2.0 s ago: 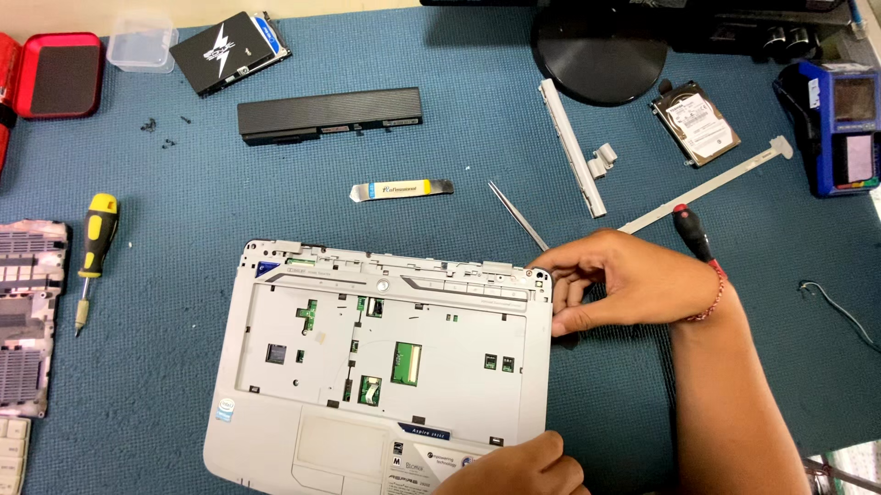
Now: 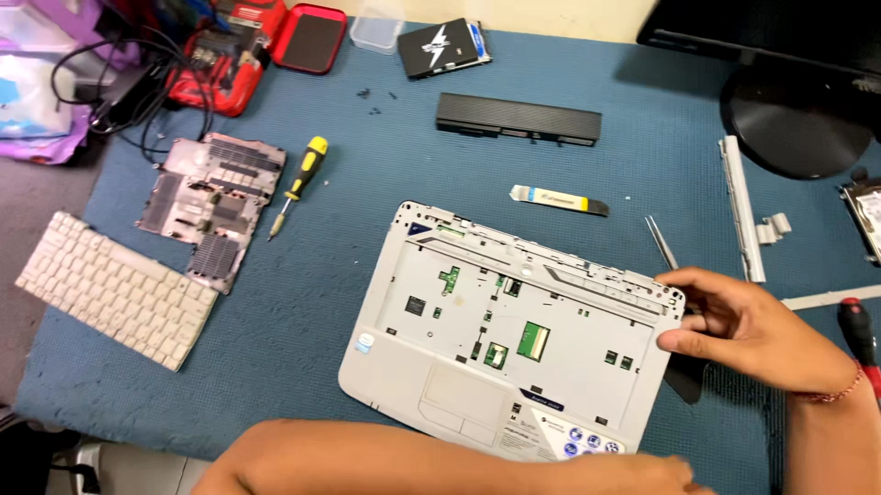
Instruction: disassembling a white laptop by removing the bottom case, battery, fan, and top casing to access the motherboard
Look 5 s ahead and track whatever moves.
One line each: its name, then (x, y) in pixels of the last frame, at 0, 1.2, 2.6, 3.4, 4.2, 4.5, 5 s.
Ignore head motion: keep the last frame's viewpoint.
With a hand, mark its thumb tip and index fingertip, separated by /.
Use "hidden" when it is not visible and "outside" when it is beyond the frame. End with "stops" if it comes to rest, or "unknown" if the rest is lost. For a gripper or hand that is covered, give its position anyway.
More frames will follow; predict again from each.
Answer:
white laptop base: (512, 337) (534, 340) (540, 345) (516, 322) (510, 321) (507, 320) (506, 330)
right hand: (665, 344)/(645, 294) (745, 309)/(751, 254) (723, 293)/(724, 241) (730, 247)/(734, 224) (857, 279)/(837, 252) (716, 297)/(712, 274) (738, 371)/(726, 309)

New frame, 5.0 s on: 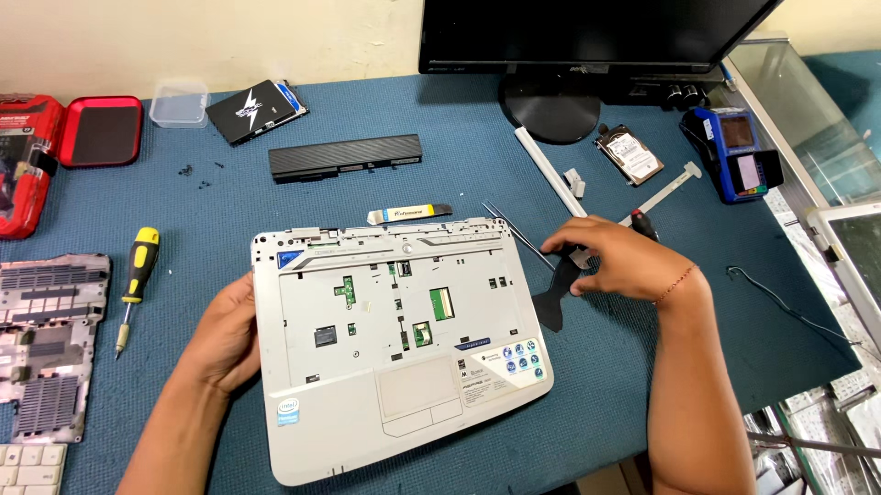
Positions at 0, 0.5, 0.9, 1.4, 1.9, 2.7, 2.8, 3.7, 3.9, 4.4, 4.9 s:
white laptop base: (399, 341) (396, 338) (393, 338) (396, 334) (410, 330) (405, 335) (402, 337) (339, 379) (354, 384) (372, 391) (391, 373)
flat metal pry tool with blue and yellow label: (409, 213) (409, 213) (409, 213) (409, 213) (409, 213) (402, 211) (400, 212) (436, 362) (451, 411) (369, 471) (398, 493)
left hand: (273, 278)/(293, 267) (254, 281)/(274, 261) (245, 283)/(267, 284) (245, 318)/(270, 259) (266, 306)/(277, 250) (242, 299)/(260, 260) (240, 297)/(257, 254) outside/(263, 491) outside outside (278, 409)/(237, 324)
right hand: (574, 294)/(550, 252) (642, 216)/(631, 199) (653, 221)/(655, 225) (647, 246)/(654, 238) (627, 245)/(636, 238) (406, 236)/(391, 205) (399, 232)/(388, 211) (413, 405)/(394, 379) (439, 460)/(420, 415) (342, 468)/(327, 455) (354, 477)/(344, 470)

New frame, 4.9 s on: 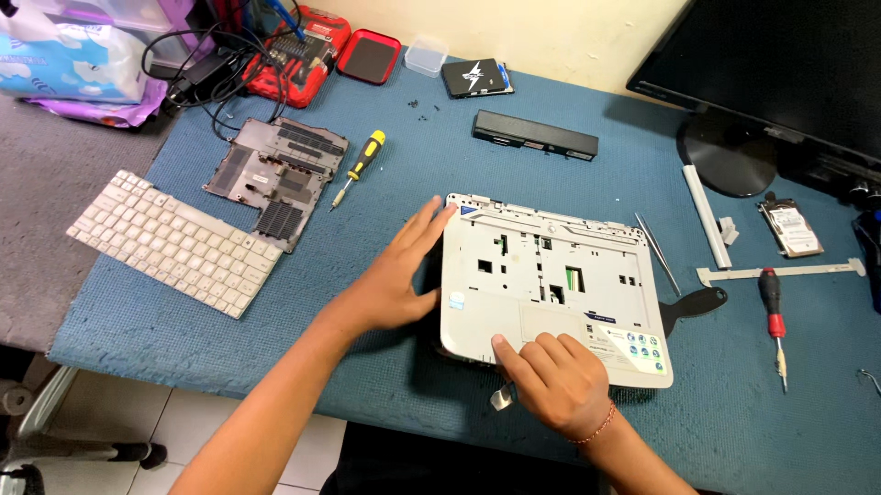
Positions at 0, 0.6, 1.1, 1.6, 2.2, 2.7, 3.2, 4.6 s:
flat metal pry tool with blue and yellow label: (507, 393) (551, 412) (654, 414) (660, 393) (663, 401) (663, 403) (663, 407) (665, 395)
left hand: (445, 287)/(450, 210) (448, 255)/(460, 237) (452, 251)/(463, 220) (450, 264)/(454, 199) (462, 266)/(455, 188) (463, 261)/(451, 185) (462, 256)/(453, 183) (456, 249)/(439, 184)
right hand: (500, 350)/(496, 340) (538, 375)/(546, 359) (629, 385)/(645, 350) (615, 393)/(671, 334) (615, 389)/(664, 340) stops

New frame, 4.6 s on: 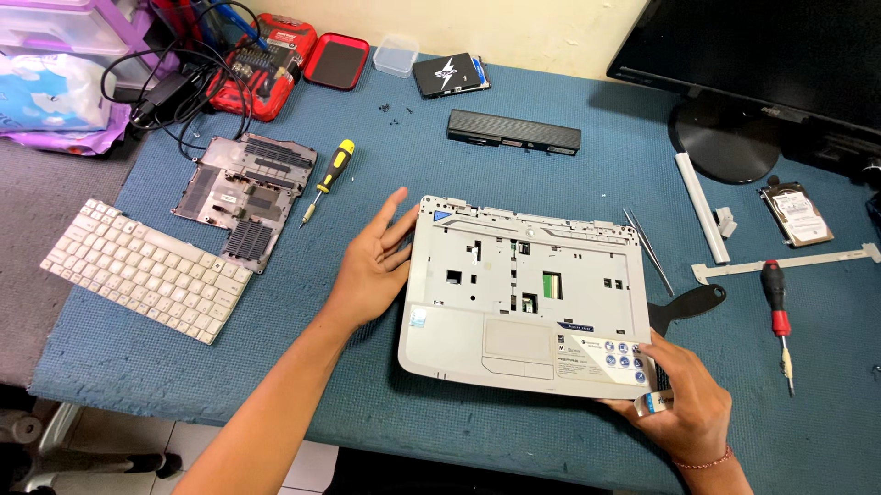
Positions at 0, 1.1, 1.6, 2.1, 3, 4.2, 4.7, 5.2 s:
white laptop base: (527, 296) (537, 282) (567, 230) (580, 247) (519, 337) (484, 377) (494, 377) (521, 354)
flat metal pry tool with blue and yellow label: (655, 401) (653, 412) (645, 354) (729, 400) outside outside outside outside
left hand: (423, 261)/(403, 193) (447, 180)/(446, 170) (445, 133)/(440, 121) (481, 164)/(421, 171) (390, 339)/(355, 331) (360, 424)/(316, 403) (364, 415)/(316, 396) (379, 342)/(364, 349)
right hand: (601, 394)/(643, 347) (596, 393)/(645, 357) (612, 319)/(640, 303) (725, 406)/(719, 347) (635, 446)/(611, 421) outside outside (689, 489)/(672, 484)

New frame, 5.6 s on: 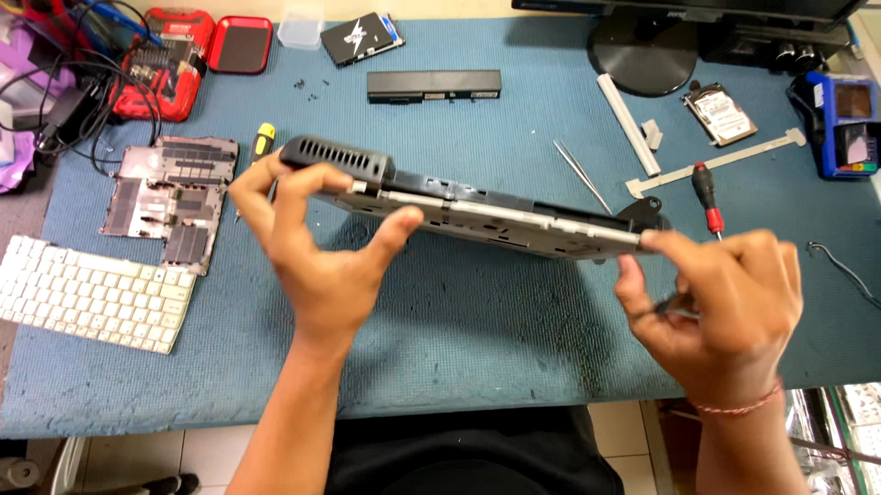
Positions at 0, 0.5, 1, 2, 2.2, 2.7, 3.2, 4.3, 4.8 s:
white laptop base: (461, 213) (467, 163) (448, 166) (479, 165) (480, 165) (477, 172) (478, 162) (482, 145) (469, 157)
flat metal pry tool with blue and yellow label: (668, 305) (530, 118) (503, 129) (574, 133) (588, 133) (544, 114) hidden (632, 140) (617, 141)
left hand: (413, 214)/(346, 194) (415, 97)/(361, 110) (403, 108)/(353, 124) (407, 99)/(359, 112) (409, 96)/(359, 110) (404, 90)/(363, 99) (374, 59)/(383, 52) (358, 70)/(338, 17) (329, 115)/(302, 56)
right hand: (629, 255)/(649, 240) (557, 119)/(544, 109) (516, 124)/(519, 122) (568, 129)/(608, 125) (611, 125)/(619, 144) (557, 119)/(545, 108) (684, 75)/(648, 103) (627, 132)/(597, 130) (610, 131)/(577, 136)

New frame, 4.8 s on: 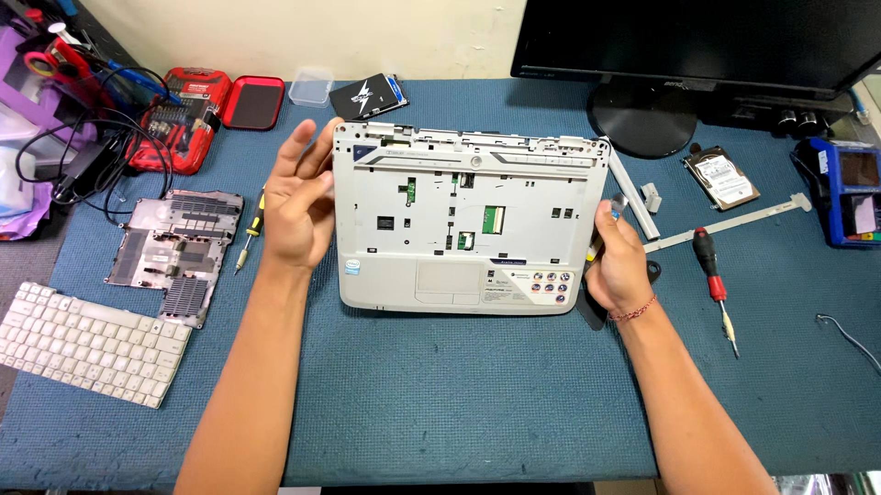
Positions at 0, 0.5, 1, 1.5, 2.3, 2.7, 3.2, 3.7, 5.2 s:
white laptop base: (468, 220) (456, 230) (472, 231) (474, 227) (465, 230) (464, 231) (466, 230) (464, 235) (471, 241)
flat metal pry tool with blue and yellow label: (617, 208) (599, 213) (633, 222) (630, 211) (638, 235) (636, 249) (656, 230) (621, 231) (607, 228)
left hand: (331, 177)/(308, 124) (326, 199)/(298, 147) (320, 208)/(290, 154) (334, 197)/(314, 166) (335, 193)/(322, 158) (347, 201)/(320, 168) (368, 210)/(324, 163) (380, 196)/(346, 159) (596, 319)/(602, 319)
right hand: (610, 198)/(577, 200) (591, 207)/(557, 206) (621, 212)/(594, 200) (623, 200)/(595, 202) (586, 217)/(625, 239) (588, 219)/(621, 259) (591, 225)/(633, 237) (582, 234)/(608, 225) (586, 227)/(582, 229)

